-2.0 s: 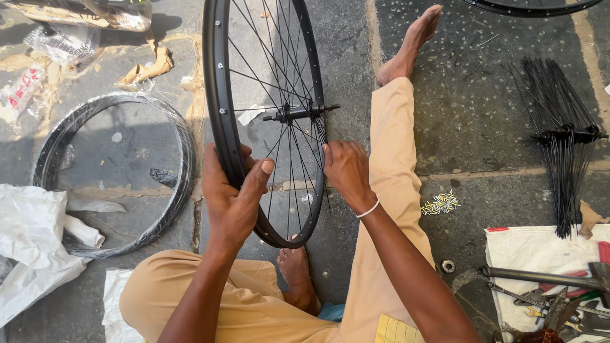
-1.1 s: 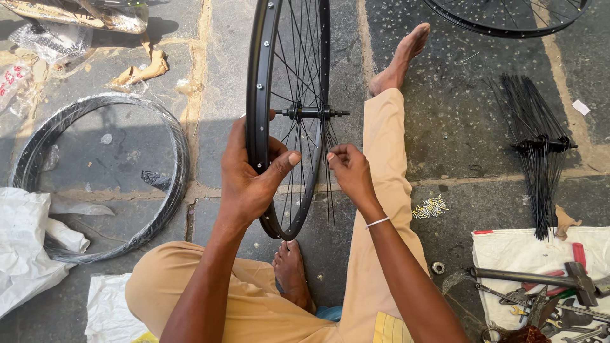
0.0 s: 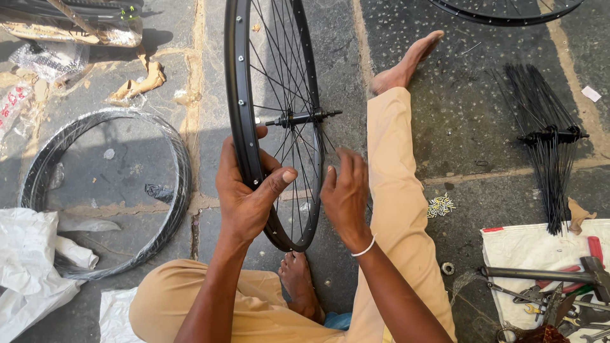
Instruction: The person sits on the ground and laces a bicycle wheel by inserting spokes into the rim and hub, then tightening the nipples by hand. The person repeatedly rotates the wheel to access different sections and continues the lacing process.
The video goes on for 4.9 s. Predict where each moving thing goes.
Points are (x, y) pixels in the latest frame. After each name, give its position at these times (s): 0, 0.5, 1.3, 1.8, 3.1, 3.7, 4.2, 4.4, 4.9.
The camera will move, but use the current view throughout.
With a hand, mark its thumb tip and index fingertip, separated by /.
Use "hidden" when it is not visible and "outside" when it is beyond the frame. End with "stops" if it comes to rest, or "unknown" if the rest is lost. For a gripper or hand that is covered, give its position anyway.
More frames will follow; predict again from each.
black spoked bicycle wheel: (288, 120) (290, 109) (293, 126) (305, 138) (275, 172) (271, 177) (267, 176) (268, 173) (276, 159)
small metal spoke nipple: hidden hidden hidden hidden (305, 176) (304, 179) (298, 184) (295, 186) hidden
left hand: (294, 166)/(264, 130) (290, 164)/(257, 125) (300, 167)/(271, 148) (319, 184)/(294, 165) (337, 206)/(317, 182) (335, 211)/(316, 170) (326, 210)/(313, 166) (322, 203)/(316, 172) (266, 179)/(262, 153)
right hand: (332, 167)/(335, 153) (311, 132)/(316, 138) (303, 171)/(309, 143) (426, 219)/(427, 212) (311, 178)/(291, 147) (309, 180)/(287, 150) (308, 193)/(309, 178) (294, 195)/(295, 173) (305, 169)/(290, 172)

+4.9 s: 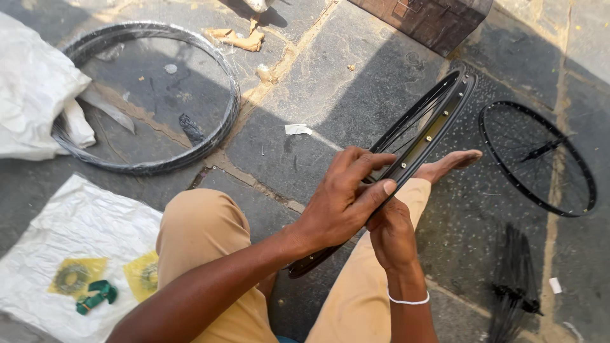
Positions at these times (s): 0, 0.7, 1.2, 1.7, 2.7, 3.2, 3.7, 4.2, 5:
black spoked bicycle wheel: (381, 173) (416, 174) (396, 171) (391, 182) (367, 175) (382, 178) (377, 177) (383, 179) (387, 154)
small round metal spoke wrench: (455, 333) (455, 333) (403, 335) (380, 336) (377, 212) (392, 212) (401, 213) (431, 218) (438, 186)
left hand: (389, 184)/(387, 163) (368, 175)/(368, 152) (348, 160)/(339, 156) (324, 195)/(317, 183) (283, 187)/(275, 191) (313, 195)/(305, 192) (313, 186)/(310, 192) (327, 189)/(321, 196) (368, 182)/(355, 162)
right hand: (385, 195)/(367, 189) (362, 188)/(356, 176) (420, 273)/(420, 269) outside/(381, 337) (317, 224)/(311, 200) (314, 211)/(323, 190) (313, 202)/(338, 187) (320, 201)/(342, 195) (375, 186)/(377, 183)

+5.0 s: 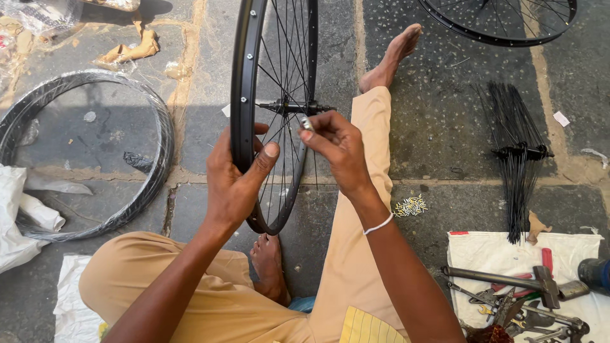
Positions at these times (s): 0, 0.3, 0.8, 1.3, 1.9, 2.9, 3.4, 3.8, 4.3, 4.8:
black spoked bicycle wheel: (282, 108) (276, 105) (297, 102) (284, 103) (284, 117) (272, 120) (291, 119) (306, 118) (309, 114) (300, 127)
small round metal spoke wrench: (306, 124) (418, 220) hidden hidden hidden hidden (422, 249) stops
small metal spoke nipple: hidden hidden hidden hidden (327, 105) (297, 155) hidden hidden hidden hidden
left hand: (275, 148)/(262, 133) (276, 163)/(263, 137) (285, 165)/(274, 137) (300, 166)/(293, 138) (329, 173)/(311, 148) (324, 171)/(309, 152) (265, 151)/(263, 118) (261, 149)/(262, 121) (255, 143)/(254, 121) (235, 164)/(237, 151)
right hand: (309, 137)/(313, 133) (411, 218)/(423, 220) (397, 225)/(397, 219) (360, 147)/(363, 127) (330, 95)/(325, 96) (307, 152)/(302, 114) (295, 162)/(280, 134) (283, 138)/(261, 140) (277, 166)/(275, 127) (430, 252)/(434, 242)

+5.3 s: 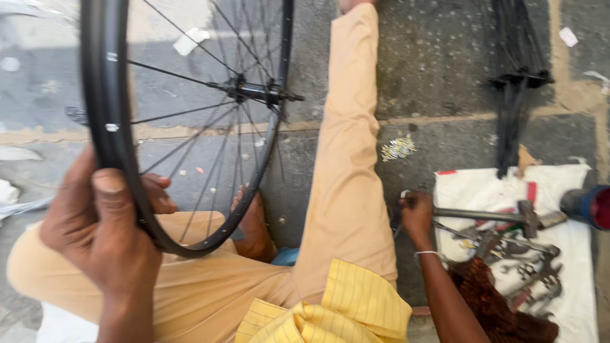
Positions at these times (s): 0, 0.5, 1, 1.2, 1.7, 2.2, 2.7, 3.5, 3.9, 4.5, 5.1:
black spoked bicycle wheel: (229, 90) (234, 85) (239, 88) (229, 94) (229, 95) (232, 97) (235, 99) (191, 84) (197, 82) (231, 67) (196, 75)
small round metal spoke wrench: (405, 196) (175, 155) (158, 170) (160, 175) (151, 184) (163, 175) (162, 180) (410, 210) stops
left hand: (114, 179)/(118, 145) (114, 169)/(113, 131) (121, 173)/(142, 172) (115, 172)/(136, 179) (120, 173)/(133, 178) (121, 185)/(138, 175) (136, 178)/(146, 169) (97, 51)/(165, 111) (139, 16)/(204, 69) (129, 19)/(204, 75) outside/(198, 37)
right hand: (403, 199)/(410, 194) (180, 179)/(185, 138) (166, 187)/(175, 160) (173, 194)/(153, 155) (178, 204)/(169, 186) (164, 191)/(161, 152) (171, 192)/(172, 174) (407, 216)/(419, 205) (273, 230)/(277, 209) (259, 211)/(271, 207) (269, 203)/(274, 192)

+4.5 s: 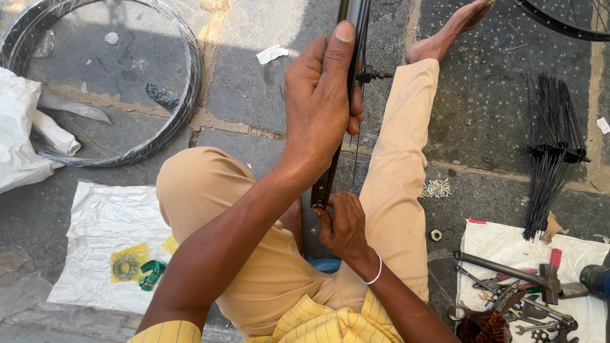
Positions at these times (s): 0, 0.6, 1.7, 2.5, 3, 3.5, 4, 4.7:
black spoked bicycle wheel: (351, 76) (349, 74) (349, 76) (366, 73) (362, 47) (347, 64) (346, 65) (362, 54)
left hand: (345, 26)/(355, 75) outside/(356, 48) (359, 23)/(359, 73) (373, 53)/(367, 93) (356, 49)/(356, 79) (366, 96)/(352, 66) (368, 102)/(354, 73) (381, 111)/(362, 74)
right hand: (318, 206)/(328, 204) (320, 204)/(326, 195) (318, 186)/(311, 189) (318, 179)/(306, 182) (348, 186)/(340, 189) (319, 165)/(317, 168) (317, 166)/(313, 164) (354, 118)/(346, 100)

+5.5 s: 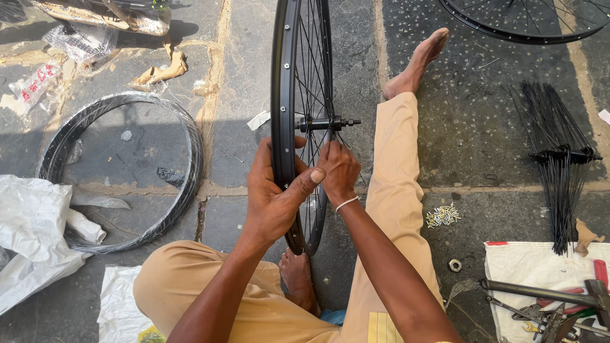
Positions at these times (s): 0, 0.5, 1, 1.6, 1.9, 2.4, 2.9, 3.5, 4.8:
black spoked bicycle wheel: (307, 124) (306, 126) (314, 131) (313, 130) (314, 128) (312, 144) (297, 153) (296, 150) (314, 148)
small metal spoke nipple: hidden hidden hidden hidden hidden (433, 133) (315, 165) hidden hidden
left hand: (320, 172)/(301, 145) (316, 166)/(302, 146) (317, 183)/(308, 144) (323, 178)/(297, 169) (332, 186)/(311, 165) (353, 181)/(329, 170) (348, 181)/(326, 161) (350, 184)/(330, 167) (287, 160)/(281, 128)
right hand: (329, 143)/(331, 149) (320, 145)/(327, 151) (318, 165)/(308, 146) (454, 223)/(462, 217) (457, 224)/(461, 225) (450, 137)/(441, 134) (327, 166)/(307, 129) (323, 154)/(317, 113) (310, 183)/(294, 160)

